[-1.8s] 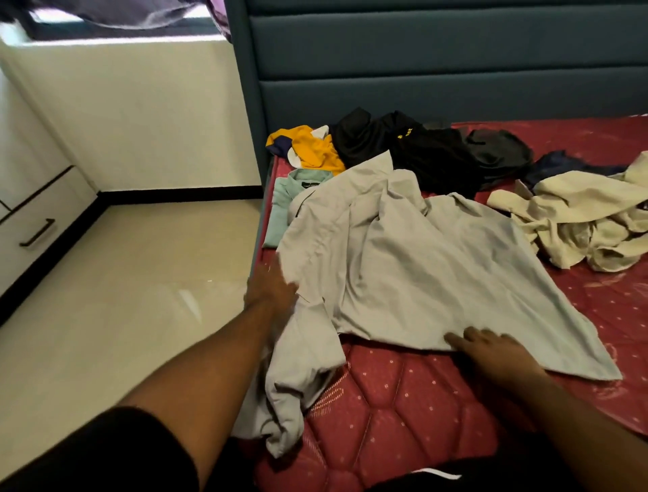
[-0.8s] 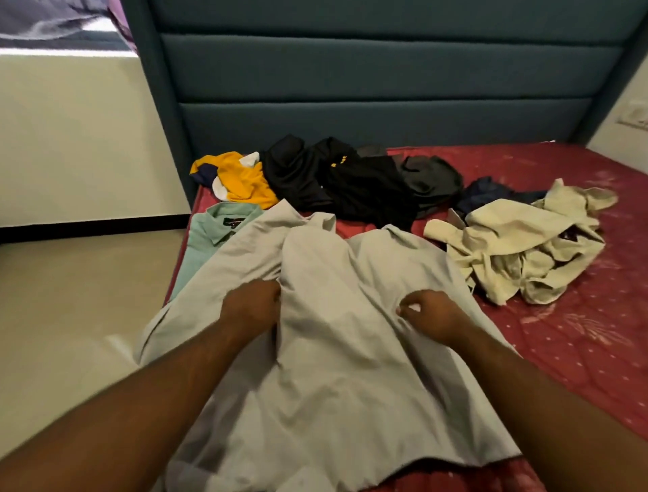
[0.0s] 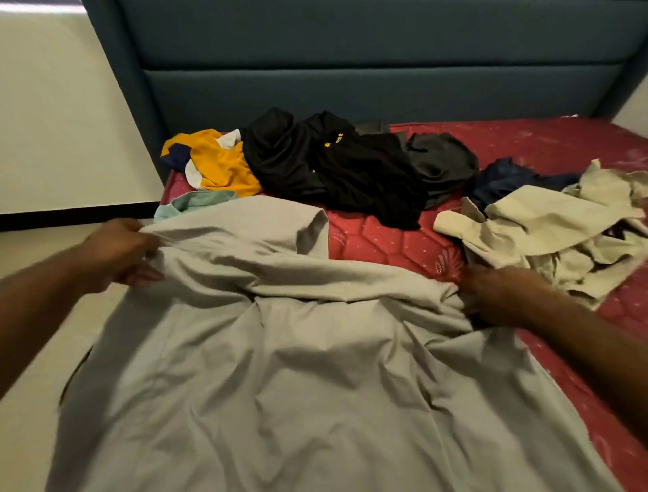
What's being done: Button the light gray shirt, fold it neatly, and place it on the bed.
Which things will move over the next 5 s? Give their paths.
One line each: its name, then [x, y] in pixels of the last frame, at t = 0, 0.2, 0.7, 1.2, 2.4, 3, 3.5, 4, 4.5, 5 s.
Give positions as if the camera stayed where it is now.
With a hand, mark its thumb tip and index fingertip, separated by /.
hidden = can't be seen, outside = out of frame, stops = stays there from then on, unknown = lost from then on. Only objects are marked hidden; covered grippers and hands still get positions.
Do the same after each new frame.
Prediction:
light gray shirt: [309, 365] [311, 378] [324, 331] [312, 336] [333, 355] [330, 381] [317, 400] [320, 357] [334, 297] [348, 307]
left hand: [161, 249]/[164, 245] [148, 235]/[160, 225] [323, 455]/[316, 401] outside/[356, 456] outside/[396, 436] outside/[176, 447] outside/[176, 485] [211, 446]/[236, 401] [389, 381]/[383, 349] [480, 402]/[464, 352]
right hand: [473, 318]/[469, 303] [513, 284]/[515, 264] [424, 405]/[442, 363] [599, 435]/[621, 451] [453, 431]/[463, 379] outside/[497, 424] outside/[478, 476] [549, 383]/[538, 381] [477, 339]/[474, 319] [570, 365]/[589, 374]

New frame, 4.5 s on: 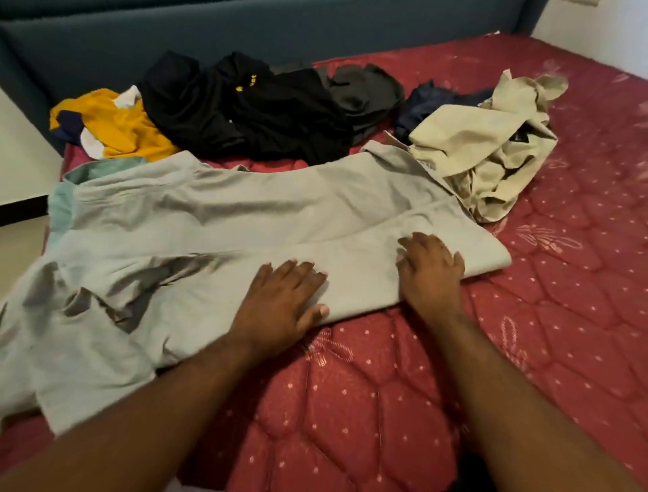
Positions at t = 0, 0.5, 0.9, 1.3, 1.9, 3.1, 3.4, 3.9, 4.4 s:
light gray shirt: [258, 243] [275, 250] [282, 251] [248, 259] [193, 318] [245, 260] [235, 257] [257, 254] [249, 256]
left hand: [321, 310]/[316, 284] [401, 309]/[391, 270] [400, 315]/[391, 271] [333, 376]/[311, 317] outside [210, 368]/[191, 320] [309, 313]/[304, 279] [336, 299]/[321, 258] [349, 338]/[339, 292]
right hand: [400, 256]/[398, 239] [483, 263]/[500, 267] [514, 262]/[533, 253] [368, 296]/[368, 271] [266, 436]/[258, 382] [297, 350]/[307, 298] [347, 306]/[350, 260] [335, 311]/[330, 266] [358, 307]/[371, 268]

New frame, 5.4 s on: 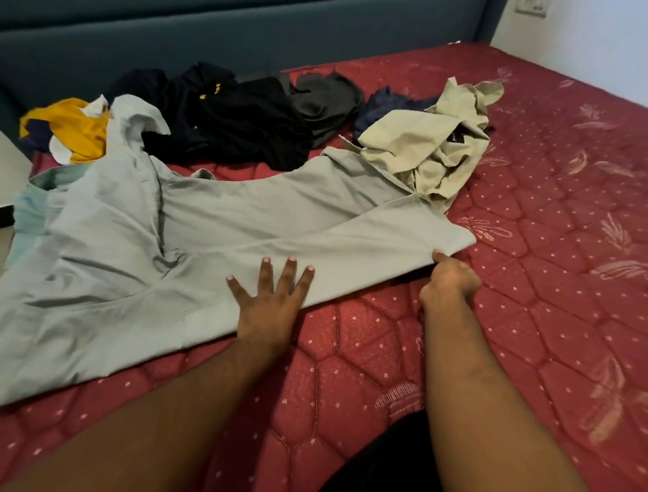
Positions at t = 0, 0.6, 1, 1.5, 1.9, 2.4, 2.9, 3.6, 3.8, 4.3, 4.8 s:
light gray shirt: [223, 249] [235, 283] [229, 288] [214, 301] [211, 315] [206, 319] [194, 318] [225, 295] [228, 297] [251, 292] [217, 297]
left hand: [286, 315]/[310, 260] [230, 402]/[210, 330] [38, 375]/[47, 376] outside outside outside outside [234, 352]/[221, 314] [239, 353]/[222, 315] [94, 337]/[93, 312] [45, 314]/[15, 308]
right hand: [430, 251]/[433, 254] [460, 295]/[478, 302] [250, 390]/[245, 340] [231, 401]/[220, 356] [255, 415]/[250, 402] [246, 416]/[187, 388] [203, 438]/[183, 376] [375, 290]/[374, 249] [380, 279]/[386, 239] [181, 279]/[195, 261] [170, 292]/[173, 263]

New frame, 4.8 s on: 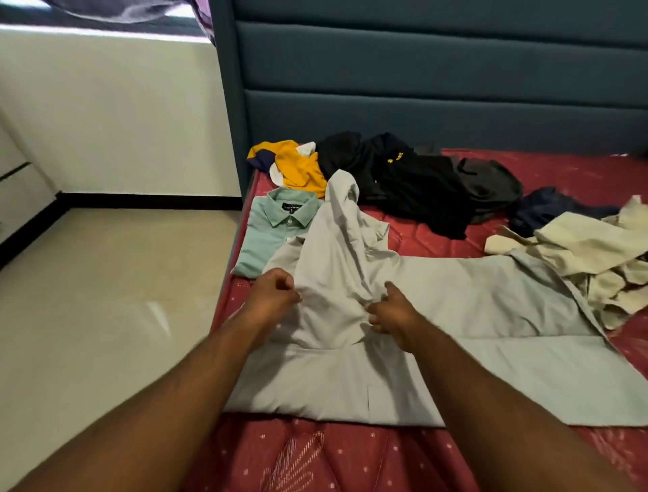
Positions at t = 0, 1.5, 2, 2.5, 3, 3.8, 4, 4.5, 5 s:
light gray shirt: [415, 330] [387, 319] [405, 334] [423, 337] [401, 322] [421, 322] [411, 325] stops
left hand: [297, 296]/[292, 286] [322, 357]/[321, 359] [326, 408]/[331, 399] [365, 347]/[379, 335] [451, 369]/[457, 353] [465, 343]/[458, 319] [447, 358]/[420, 337] [389, 363]/[388, 328] [403, 323]/[389, 293]
right hand: [368, 311]/[370, 288] [476, 270]/[468, 251] [549, 361]/[560, 351] [558, 357]/[552, 352] [617, 366]/[635, 385] [622, 322]/[614, 302] [582, 362]/[568, 352] [581, 342]/[575, 323] [515, 371]/[532, 335]

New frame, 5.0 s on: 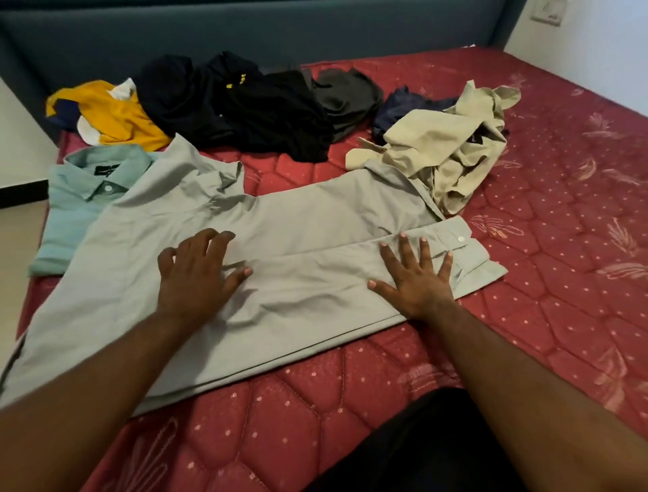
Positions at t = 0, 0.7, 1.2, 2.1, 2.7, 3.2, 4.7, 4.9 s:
light gray shirt: [258, 274] [254, 275] [232, 275] [250, 275] [263, 259] [264, 260] [248, 268] [250, 264]
left hand: [247, 270]/[228, 242] [126, 412]/[117, 373] [71, 426]/[85, 389] [203, 333]/[203, 296] [333, 297]/[317, 252] [327, 336]/[315, 279] [302, 372]/[300, 315] [357, 303]/[340, 264]
right hand: [369, 280]/[383, 241] [226, 278]/[221, 261] [223, 339]/[239, 292] [334, 309]/[335, 262] [381, 273]/[381, 237] [397, 280]/[395, 243] [473, 309]/[452, 269] [360, 282]/[358, 251]

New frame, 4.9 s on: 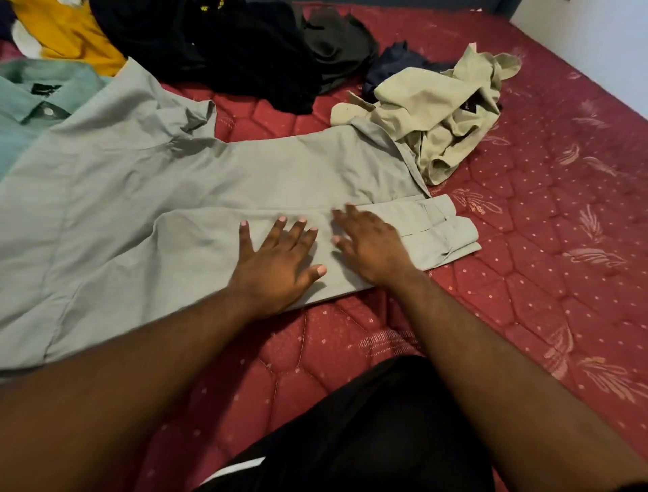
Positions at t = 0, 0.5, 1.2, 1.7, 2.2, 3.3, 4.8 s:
light gray shirt: [213, 213] [227, 207] [211, 215] [221, 221] [210, 230] [186, 284] [269, 233]
left hand: [325, 264]/[312, 223] [317, 281]/[312, 227] [299, 325]/[318, 295] [248, 339]/[289, 285] [151, 353]/[174, 290] outside/[22, 376] [250, 181]/[233, 172]
right hand: [332, 243]/[333, 211] [356, 260]/[353, 218] [442, 267]/[444, 266] [436, 250]/[443, 256] [356, 266]/[353, 283] [317, 343]/[314, 344] [375, 130]/[381, 131]

